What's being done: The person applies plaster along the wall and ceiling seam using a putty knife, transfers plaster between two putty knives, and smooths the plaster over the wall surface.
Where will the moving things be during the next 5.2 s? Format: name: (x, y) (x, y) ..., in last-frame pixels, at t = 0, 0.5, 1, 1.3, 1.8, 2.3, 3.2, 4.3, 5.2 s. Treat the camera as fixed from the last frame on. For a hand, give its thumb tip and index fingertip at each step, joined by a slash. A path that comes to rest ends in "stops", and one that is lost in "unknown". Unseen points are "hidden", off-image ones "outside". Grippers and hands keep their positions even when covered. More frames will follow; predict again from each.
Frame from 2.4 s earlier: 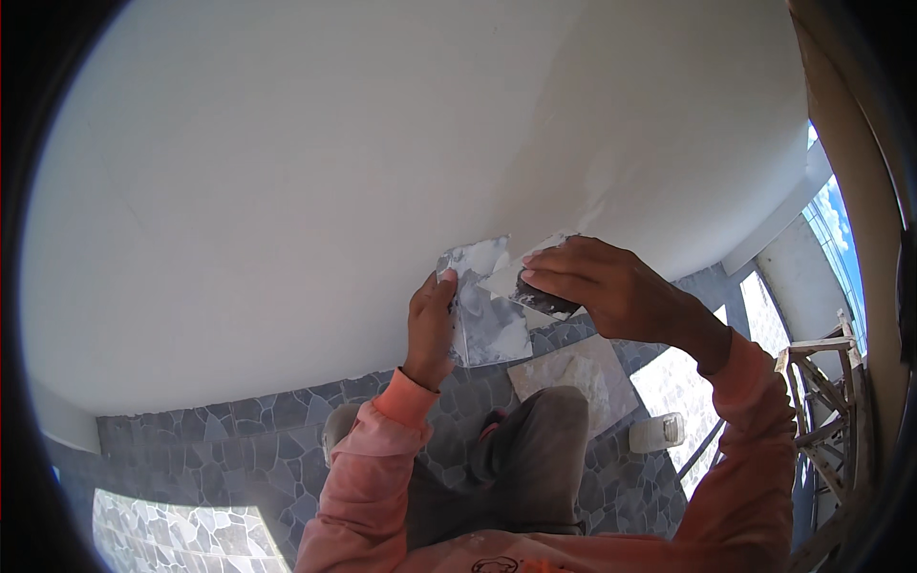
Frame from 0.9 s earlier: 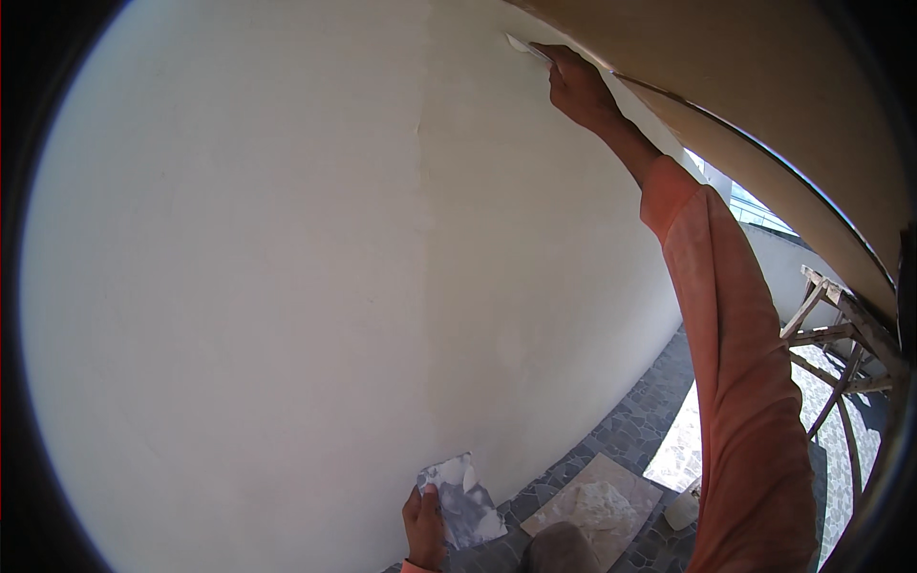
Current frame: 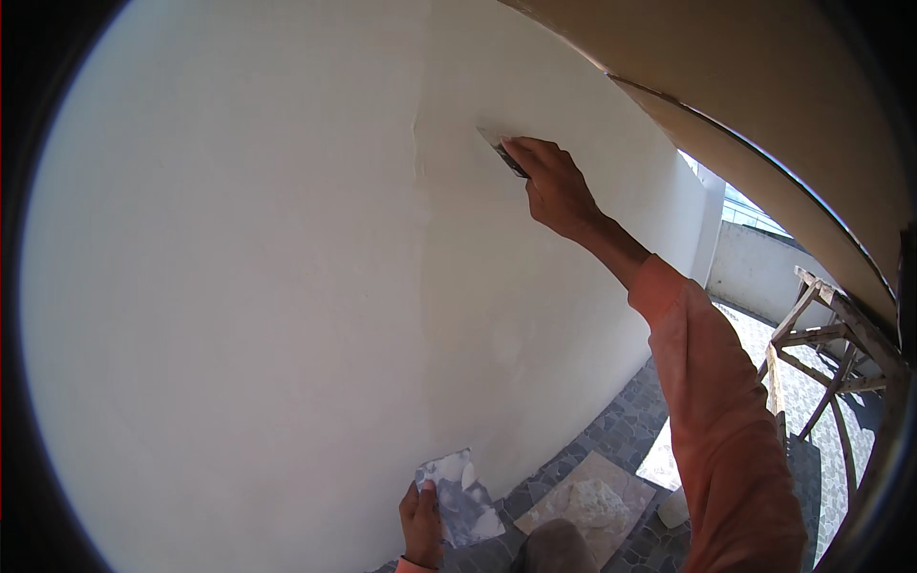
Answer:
dark shiny metal putty blade: (504, 150) (552, 67) (496, 100) (533, 115) (539, 111) (587, 126) (575, 88) (541, 54) (559, 168)
right hand: (537, 171)/(510, 137) (551, 78)/(554, 69) (520, 130)/(504, 91) (550, 142)/(536, 105) (548, 145)/(545, 107) (585, 128)/(586, 125) (576, 97)/(576, 86) (561, 74)/(541, 48) (582, 181)/(559, 151)

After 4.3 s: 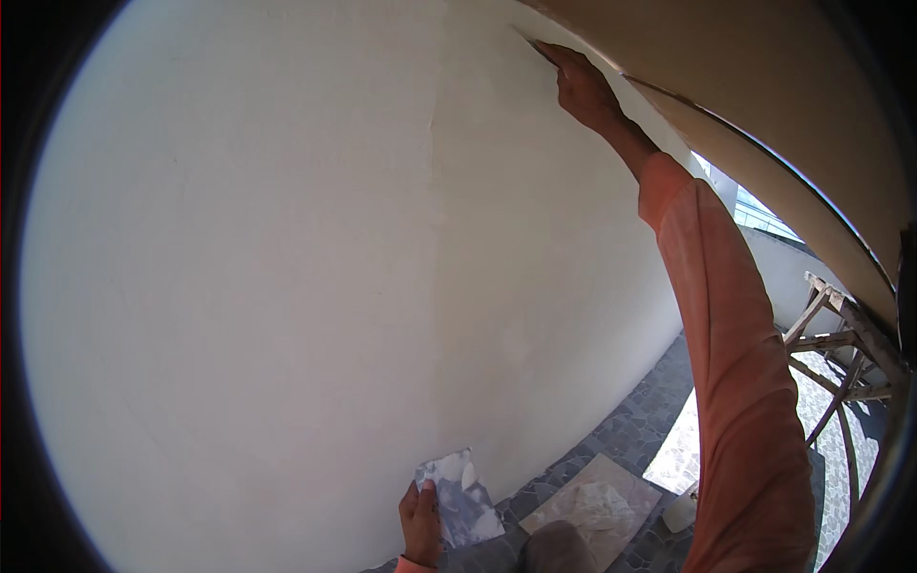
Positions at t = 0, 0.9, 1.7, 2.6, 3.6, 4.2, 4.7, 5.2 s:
dark shiny metal putty blade: (539, 49) (557, 164) (592, 91) (593, 126) (600, 87) (608, 94) (570, 81) (599, 81)
right hand: (560, 68)/(538, 43) (582, 177)/(557, 146) (597, 103)/(590, 79) (598, 142)/(594, 126) (602, 102)/(602, 98) (606, 107)/(608, 98) (577, 98)/(572, 84) (598, 94)/(594, 76)

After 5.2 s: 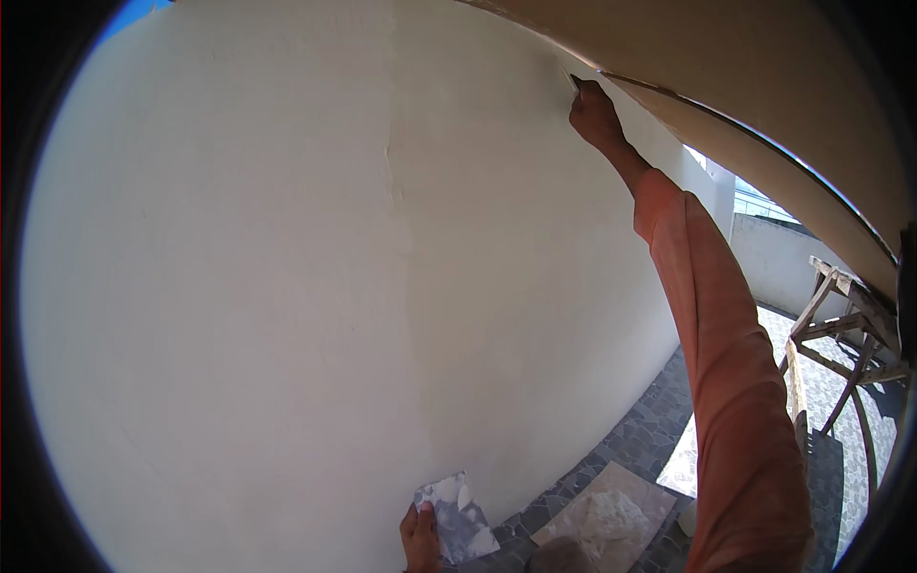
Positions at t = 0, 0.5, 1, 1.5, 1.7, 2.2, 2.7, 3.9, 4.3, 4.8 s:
dark shiny metal putty blade: (576, 83) (591, 96) (523, 87) (570, 115) (597, 103) (543, 132) (583, 81) (549, 158) (581, 121) (523, 243)
right hand: (577, 97)/(571, 78) (590, 105)/(592, 99) (546, 119)/(529, 85) (581, 140)/(569, 117) (598, 120)/(598, 110) (558, 153)/(547, 129) (582, 94)/(583, 90) (563, 186)/(549, 149) (585, 139)/(579, 117) (548, 273)/(529, 236)

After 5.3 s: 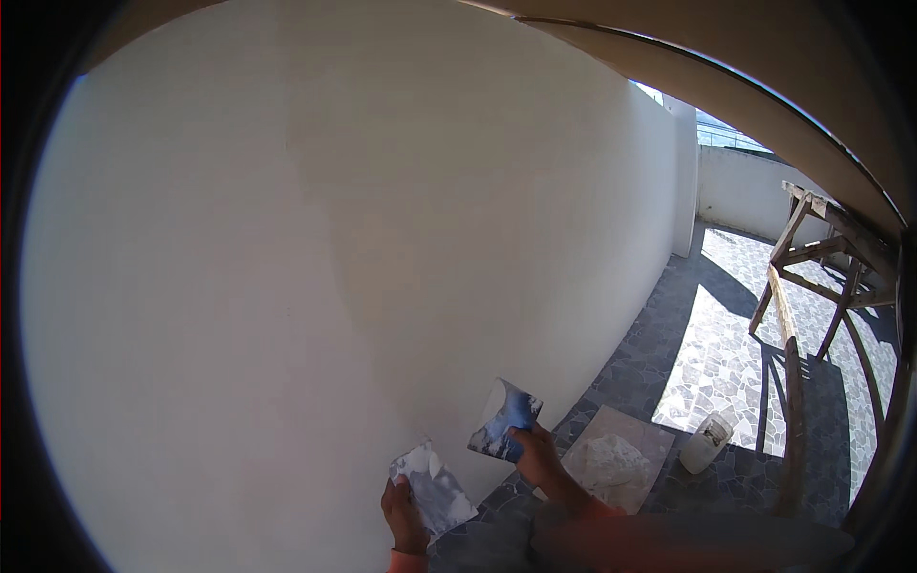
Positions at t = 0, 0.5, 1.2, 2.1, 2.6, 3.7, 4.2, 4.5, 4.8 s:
dark shiny metal putty blade: (506, 421) (499, 435) (497, 439) (449, 508) (495, 460) (512, 176) (509, 177) (502, 179) (510, 208)
right hand: (511, 439)/(509, 429) (507, 440)/(504, 429) (504, 450)/(498, 436) (467, 516)/(430, 506) (522, 468)/(485, 458) (515, 164)/(515, 159) (512, 166)/(510, 163) (504, 166)/(502, 162) (517, 192)/(514, 184)

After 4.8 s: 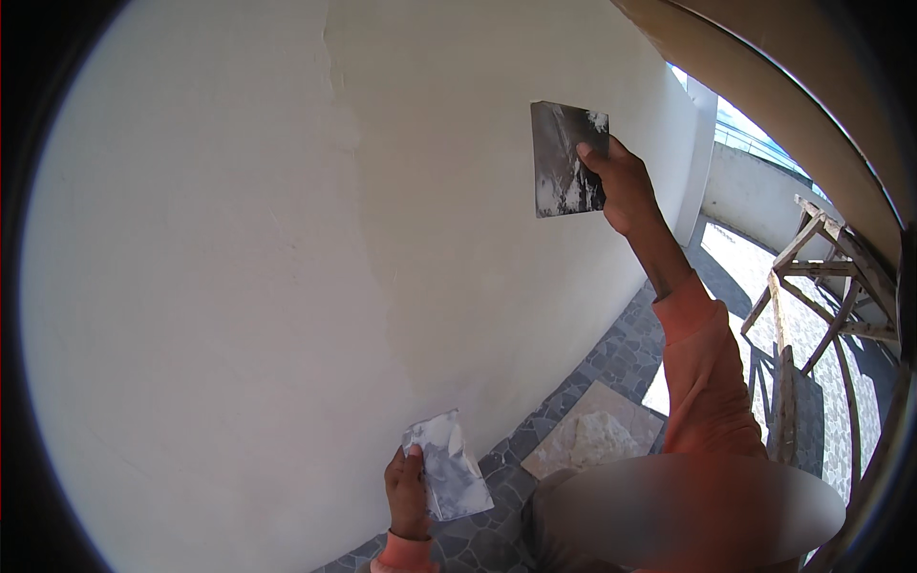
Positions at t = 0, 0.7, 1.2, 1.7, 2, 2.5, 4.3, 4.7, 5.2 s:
light gray plaster-smeared putty blade: (447, 466) (449, 471) (459, 471) (469, 469) (462, 469) (449, 468) stops
dark shiny metal putty blade: (570, 159) (725, 390) (800, 489) (750, 346) (621, 177) (552, 120) (714, 280) (723, 311) (734, 358)
left hand: (415, 446)/(430, 436) (422, 445)/(441, 437) (425, 447)/(443, 442) (438, 449)/(451, 443) unknown
right hand: (584, 143)/(577, 135) (738, 388)/(740, 377) (797, 475)/(801, 470) (759, 340)/(761, 334) (637, 179)/(638, 179) (561, 123)/(564, 121) (722, 277)/(724, 266) (796, 418)/(798, 422) (784, 442)/(788, 441)

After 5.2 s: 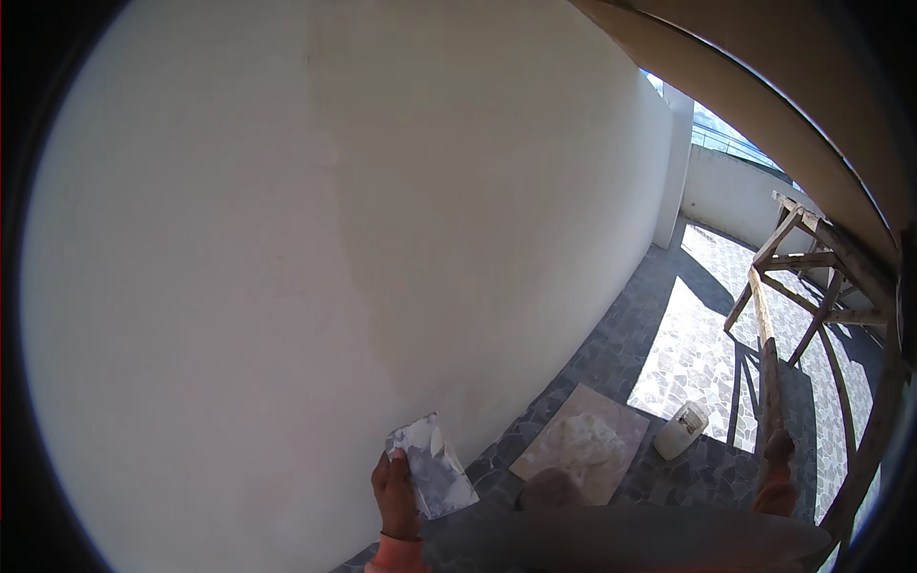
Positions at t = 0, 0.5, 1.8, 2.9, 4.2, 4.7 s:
dark shiny metal putty blade: (710, 348) (720, 389) (524, 316) (502, 126) (530, 118) (531, 107)
right hand: (772, 429)/(776, 428) (728, 389)/(722, 374) (535, 315)/(524, 302) (516, 149)/(505, 118) (526, 135)/(519, 109) (535, 119)/(527, 97)

